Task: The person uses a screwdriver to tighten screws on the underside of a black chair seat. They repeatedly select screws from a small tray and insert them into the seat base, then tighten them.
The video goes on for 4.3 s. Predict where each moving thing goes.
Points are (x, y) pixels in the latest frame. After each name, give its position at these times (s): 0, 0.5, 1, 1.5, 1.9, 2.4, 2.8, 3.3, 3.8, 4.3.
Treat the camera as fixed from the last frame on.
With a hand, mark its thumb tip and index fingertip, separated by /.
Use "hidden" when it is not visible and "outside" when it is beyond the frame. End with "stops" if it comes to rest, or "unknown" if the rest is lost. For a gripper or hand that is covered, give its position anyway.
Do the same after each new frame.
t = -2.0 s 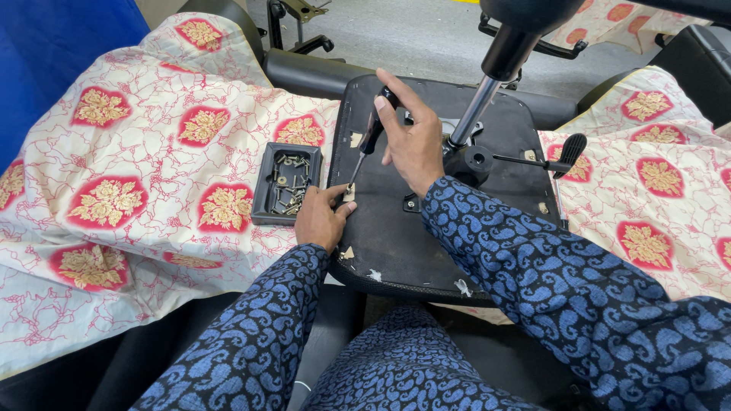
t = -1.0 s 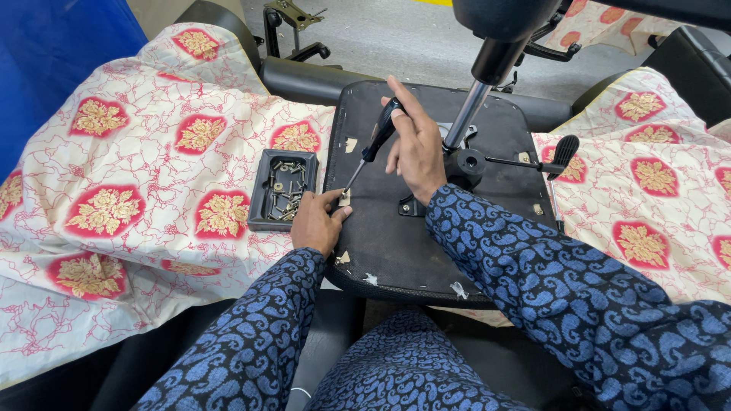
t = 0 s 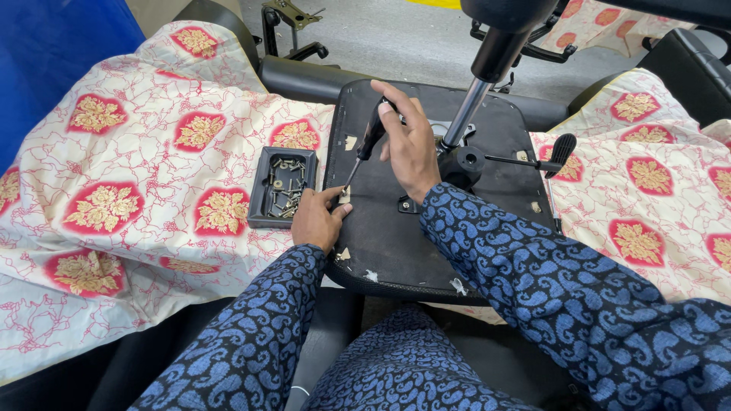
right hand: (381, 107)/(373, 85) (375, 106)/(371, 82) (372, 109)/(368, 86) (367, 110)/(368, 85) (367, 111)/(365, 78) (371, 112)/(365, 80) (373, 108)/(368, 82) (357, 108)/(353, 90) (366, 103)/(358, 89) (360, 107)/(356, 83)

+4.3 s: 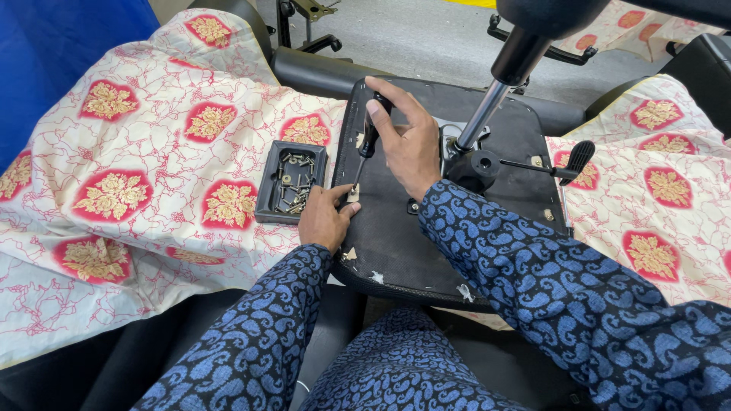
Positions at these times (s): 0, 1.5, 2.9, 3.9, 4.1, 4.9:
right hand: (373, 105)/(369, 80) (373, 103)/(373, 82) (393, 107)/(386, 78) (373, 110)/(375, 86) (383, 105)/(378, 79) (394, 106)/(386, 76)

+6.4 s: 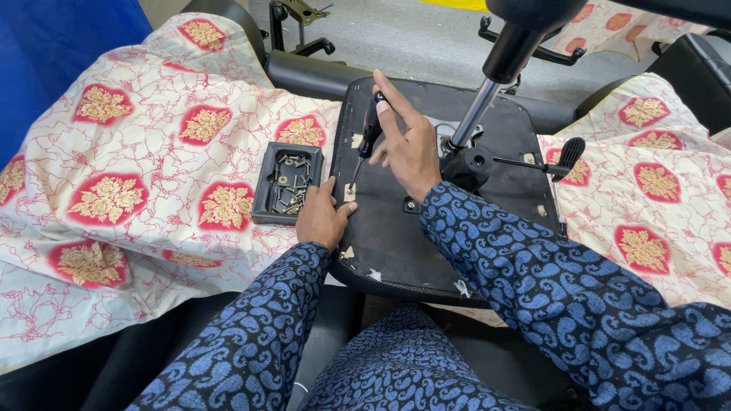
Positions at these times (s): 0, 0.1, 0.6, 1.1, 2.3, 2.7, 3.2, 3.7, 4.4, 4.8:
right hand: (382, 109)/(376, 78) (376, 109)/(372, 84) (381, 110)/(379, 78) (387, 109)/(380, 73) (385, 107)/(383, 80) (374, 111)/(374, 87) (384, 115)/(383, 87) (387, 112)/(381, 85) (366, 119)/(368, 97) (381, 111)/(379, 82)

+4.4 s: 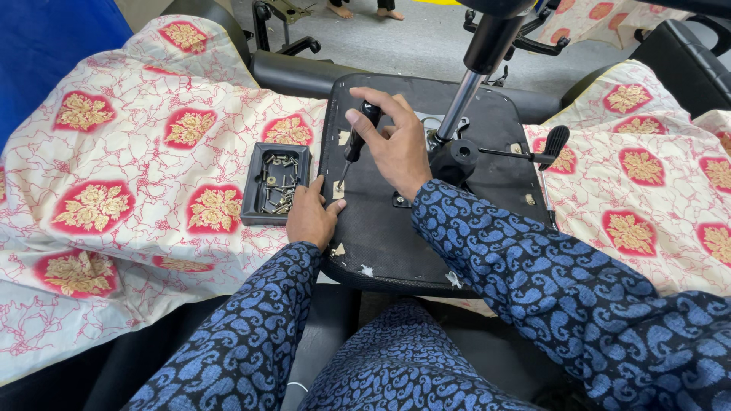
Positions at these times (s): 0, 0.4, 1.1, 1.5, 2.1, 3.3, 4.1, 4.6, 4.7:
right hand: (352, 115)/(354, 93) (367, 108)/(363, 78) (355, 106)/(352, 89) (357, 101)/(352, 77) (363, 106)/(361, 70) (353, 105)/(349, 80) (357, 98)/(350, 79) (351, 103)/(349, 82) (360, 101)/(353, 66)

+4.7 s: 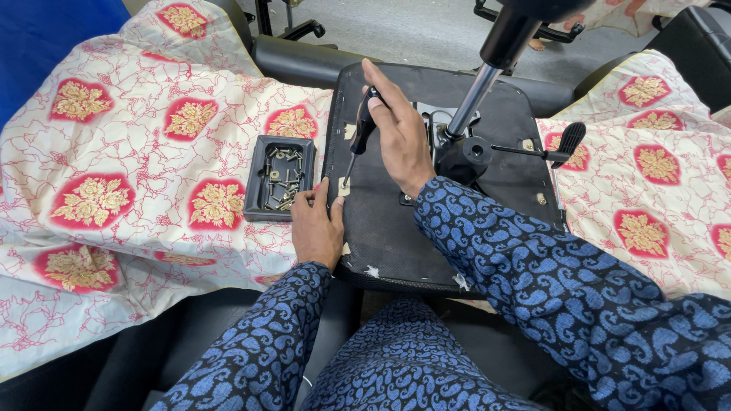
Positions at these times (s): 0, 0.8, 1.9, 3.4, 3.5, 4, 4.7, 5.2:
right hand: (372, 101)/(366, 65) (358, 110)/(359, 89) (370, 108)/(366, 89) (377, 116)/(378, 79) (375, 118)/(376, 76) (377, 106)/(372, 74) (357, 114)/(355, 92) (359, 114)/(354, 84)

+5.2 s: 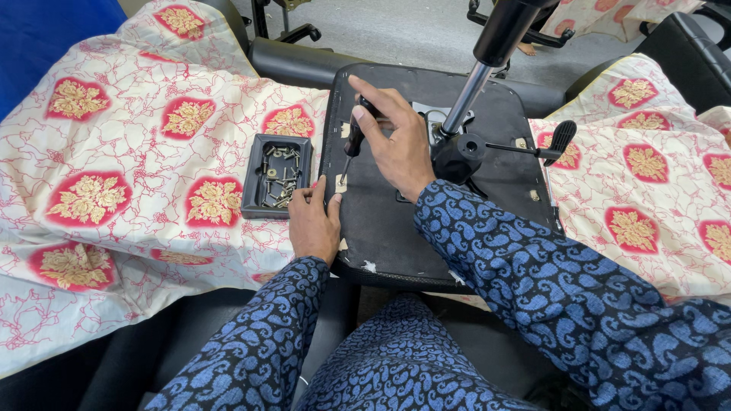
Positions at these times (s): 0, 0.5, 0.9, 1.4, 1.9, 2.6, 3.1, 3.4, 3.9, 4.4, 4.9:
black-handled screwdriver: (354, 138) (360, 139) (365, 140) (362, 142) (367, 148) (600, 156) (587, 213) (570, 223) (569, 225) hidden hidden
left hand: (338, 197)/(322, 179) (338, 198)/(322, 180) (338, 197)/(322, 179) (337, 197)/(322, 179) (338, 197)/(322, 178) (342, 195)/(326, 178) (341, 198)/(325, 180) (341, 199)/(325, 181) (341, 203)/(324, 182) (298, 196)/(285, 186) (296, 202)/(286, 199)
right hand: (357, 111)/(352, 80) (363, 108)/(356, 81) (375, 112)/(367, 76) (367, 116)/(362, 79) (363, 128)/(371, 107) (634, 186)/(619, 182) (578, 229)/(589, 244) (577, 238)/(590, 245) (464, 150)/(462, 142) (311, 164)/(302, 151) (308, 193)/(302, 193)

